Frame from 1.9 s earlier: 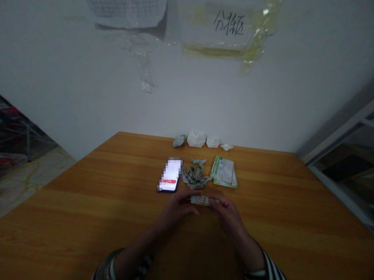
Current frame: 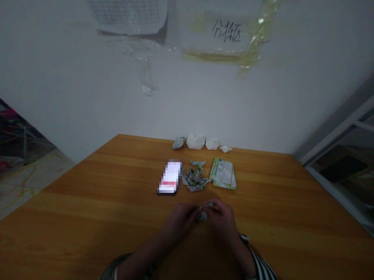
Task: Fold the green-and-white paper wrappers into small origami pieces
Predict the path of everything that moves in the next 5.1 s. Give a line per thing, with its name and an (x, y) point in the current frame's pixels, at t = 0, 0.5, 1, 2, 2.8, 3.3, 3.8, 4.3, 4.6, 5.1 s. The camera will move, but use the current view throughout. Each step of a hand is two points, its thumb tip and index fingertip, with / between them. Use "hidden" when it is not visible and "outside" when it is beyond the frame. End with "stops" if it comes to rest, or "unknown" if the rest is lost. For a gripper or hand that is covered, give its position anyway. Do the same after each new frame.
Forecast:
small folded green-and-white paper piece: (203, 212) (201, 200) (202, 207) (198, 202) (197, 200) (195, 199) (201, 203) (198, 204) (202, 205) (204, 204)
left hand: (200, 210)/(200, 217) (201, 206)/(202, 211) (202, 207)/(206, 206) (196, 210)/(199, 200) unknown
right hand: (204, 208)/(204, 206) (204, 203)/(205, 194) (204, 204)/(200, 200) (201, 211)/(201, 196) (201, 204)/(203, 191) (202, 209)/(198, 200) (208, 211)/(201, 196) (202, 208)/(202, 205) (198, 212)/(203, 196) (205, 209)/(206, 196)

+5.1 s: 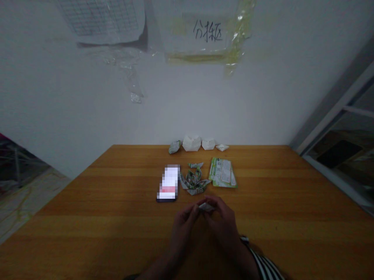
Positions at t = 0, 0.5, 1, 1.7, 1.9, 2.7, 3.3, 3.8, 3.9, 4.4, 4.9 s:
left hand: (198, 206)/(204, 202) (201, 208)/(201, 203) (204, 210)/(204, 204) (203, 215)/(207, 209) (206, 224)/(207, 210) (197, 206)/(195, 203) (203, 211)/(200, 211) (204, 220)/(208, 209) (202, 217)/(207, 210) (200, 214)/(204, 213) (198, 213)/(201, 216)
right hand: (206, 212)/(207, 198) (211, 213)/(204, 204) (209, 211)/(203, 206) (208, 210)/(204, 207) (211, 212)/(207, 209) (205, 209)/(205, 196) (207, 208)/(207, 194) (209, 207)/(206, 204) (208, 211)/(204, 207) (208, 214)/(207, 209) (212, 215)/(211, 215)

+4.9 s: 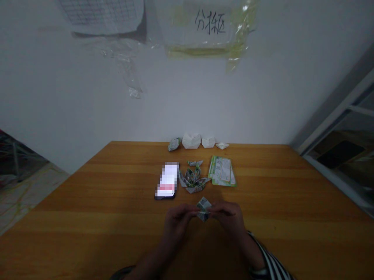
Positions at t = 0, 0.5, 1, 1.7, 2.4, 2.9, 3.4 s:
small folded green-and-white paper piece: (203, 209) (202, 209) (199, 213) (201, 210) (195, 208) (200, 205) (201, 203)
left hand: (197, 212)/(199, 214) (198, 204)/(194, 195) (198, 203)/(198, 212) (198, 204)/(202, 209) (193, 199)/(198, 208) (197, 205)/(199, 196) (196, 205)/(198, 208)
right hand: (210, 214)/(210, 213) (208, 205)/(211, 200) (204, 209)/(203, 202) (208, 204)/(208, 220) (204, 222)/(198, 219) (206, 209)/(205, 209) (207, 206)/(207, 211)

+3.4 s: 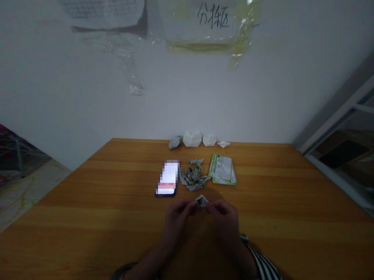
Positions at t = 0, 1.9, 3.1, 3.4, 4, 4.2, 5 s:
small folded green-and-white paper piece: (202, 201) (200, 207) (200, 212) (202, 213) (201, 205) (203, 207) (203, 207)
right hand: (207, 204)/(208, 209) (203, 212)/(197, 199) (202, 208)/(200, 207) (203, 206)/(201, 208) (212, 199)/(209, 203) (212, 201)/(210, 206) (214, 206)/(212, 209)

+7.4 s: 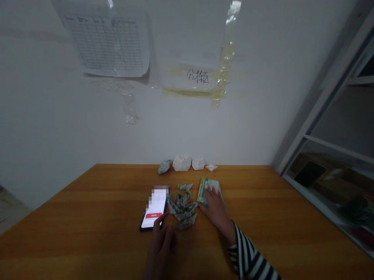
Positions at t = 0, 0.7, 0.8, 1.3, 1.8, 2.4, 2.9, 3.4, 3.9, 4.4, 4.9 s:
green-and-white printed paper wrapper: (210, 191) (183, 227) (184, 238) (187, 241) (196, 232) (192, 240) (191, 248) (195, 234) (195, 237) stops
left hand: (174, 224)/(169, 215) (179, 225)/(183, 217) (180, 226)/(181, 219) (184, 234)/(190, 226) (185, 233)/(193, 224) (175, 225)/(188, 218) (189, 245)/(189, 221) (183, 235)/(181, 218) (186, 234)/(187, 220) stops
right hand: (202, 203)/(205, 190) (192, 242)/(179, 239) (187, 265)/(173, 261) (207, 246)/(195, 237) (208, 229)/(213, 242) (204, 239)/(202, 234) (199, 256)/(195, 251) (205, 233)/(205, 243) (204, 235)/(207, 243) (204, 235)/(210, 246) (205, 234)/(211, 220)

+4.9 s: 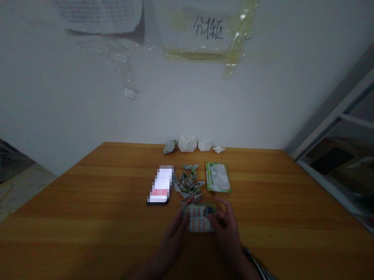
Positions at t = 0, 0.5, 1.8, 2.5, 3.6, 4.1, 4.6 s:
green-and-white printed paper wrapper: (200, 218) (200, 220) (200, 220) (198, 226) (201, 215) (198, 222) (192, 227)
left hand: (188, 214)/(192, 199) (189, 215)/(193, 200) (187, 215)/(192, 200) (191, 212)/(193, 220) (200, 220)/(204, 221) (192, 213)/(197, 206) (189, 209)/(185, 198)
right hand: (209, 214)/(215, 201) (211, 217)/(217, 203) (211, 218)/(216, 205) (205, 218)/(210, 227) (210, 214)/(211, 223) (206, 217)/(209, 223) (207, 228)/(199, 222)

